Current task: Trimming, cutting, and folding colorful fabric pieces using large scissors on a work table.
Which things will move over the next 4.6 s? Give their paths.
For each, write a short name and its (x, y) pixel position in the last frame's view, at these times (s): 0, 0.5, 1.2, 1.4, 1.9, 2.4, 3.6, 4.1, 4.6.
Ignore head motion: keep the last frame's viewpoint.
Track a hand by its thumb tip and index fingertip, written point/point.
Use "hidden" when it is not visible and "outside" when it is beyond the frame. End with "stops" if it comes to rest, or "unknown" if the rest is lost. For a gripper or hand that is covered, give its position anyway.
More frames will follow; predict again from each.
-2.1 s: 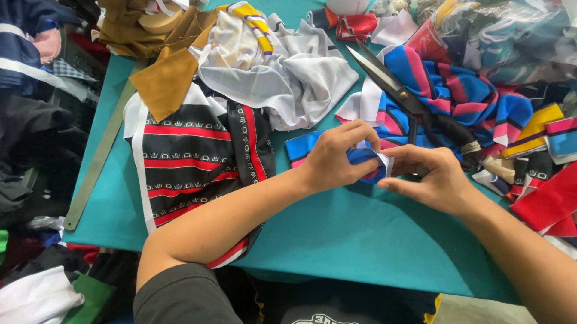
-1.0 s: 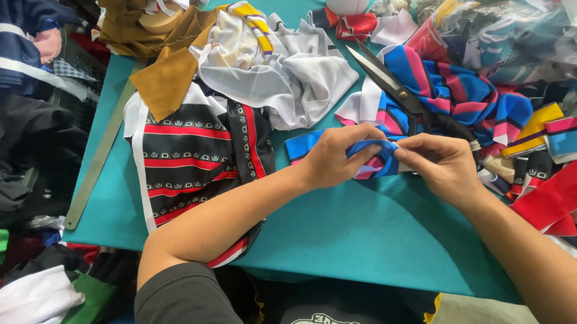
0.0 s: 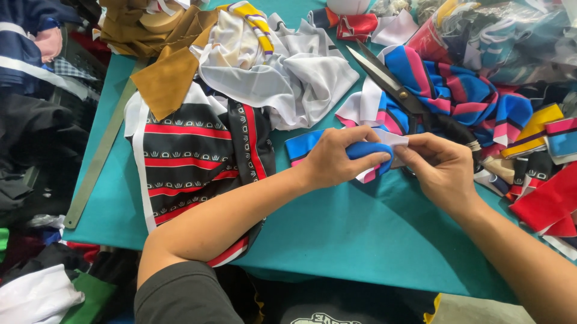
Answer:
blue and pink striped fabric strip with white end: (371, 153) (374, 151) (364, 155) (365, 162) (392, 145) (383, 147) (370, 167) (367, 166) (368, 159)
left hand: (386, 158)/(378, 150) (378, 146)/(384, 145) (353, 141)/(376, 144) (360, 151)/(383, 153) (344, 127)/(358, 115) (361, 134)/(349, 133) (366, 161)/(354, 161) (381, 180)/(381, 171) (366, 156)/(374, 162)
right hand: (397, 150)/(394, 144) (405, 148)/(407, 125) (376, 183)/(372, 158) (378, 175)/(380, 160) (458, 138)/(446, 129) (419, 147)/(419, 142) (392, 167)/(401, 161) (389, 163)/(397, 156) (403, 144)/(415, 114)

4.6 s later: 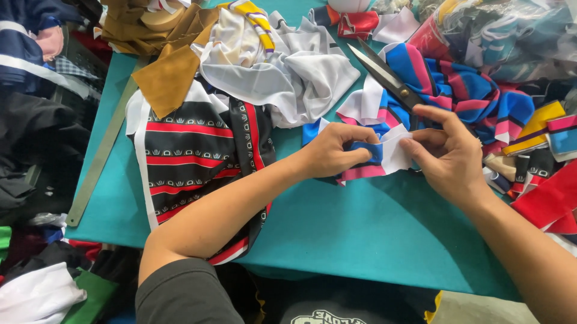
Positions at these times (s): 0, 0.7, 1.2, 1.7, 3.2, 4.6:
blue and pink striped fabric strip with white end: (370, 157) (368, 156) (368, 159) (368, 159) (363, 166) (417, 127)
left hand: (368, 153)/(375, 160) (382, 152)/(377, 151) (386, 156)/(370, 156) (381, 145)/(355, 158) (380, 139)/(385, 132) (364, 142)/(346, 148)
right hand: (405, 142)/(416, 111) (400, 148)/(397, 141) (396, 158)/(390, 143) (406, 143)/(401, 138) (397, 151)/(389, 141) (527, 77)/(528, 78)

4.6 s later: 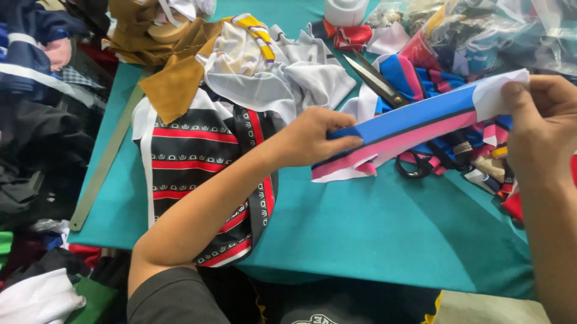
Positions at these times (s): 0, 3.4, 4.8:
blue and pink striped fabric strip with white end: (410, 129) (441, 201) (433, 201)
crumpled blue and pink striped fabric: (428, 86) (428, 86) (441, 95)
left hand: (361, 142)/(344, 148) (321, 209)/(317, 212) (402, 172)/(468, 134)
right hand: (510, 82)/(511, 83) (566, 161)/(572, 175) (570, 158)/outside

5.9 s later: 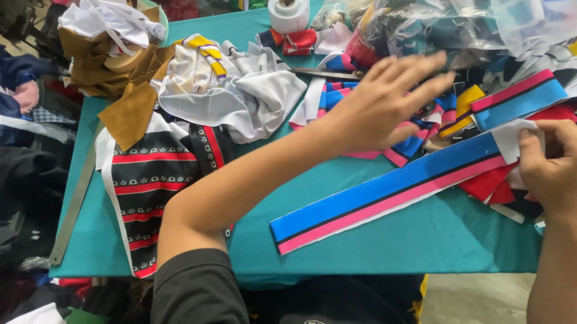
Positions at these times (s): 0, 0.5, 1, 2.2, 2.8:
blue and pink striped fabric strip with white end: (401, 189) (420, 179) (383, 192) (334, 208) (328, 214)
left hand: (414, 131)/(446, 84) (351, 230)/(370, 196) (304, 221)/(301, 217) (286, 224)/(296, 229) (279, 248)/(281, 241)

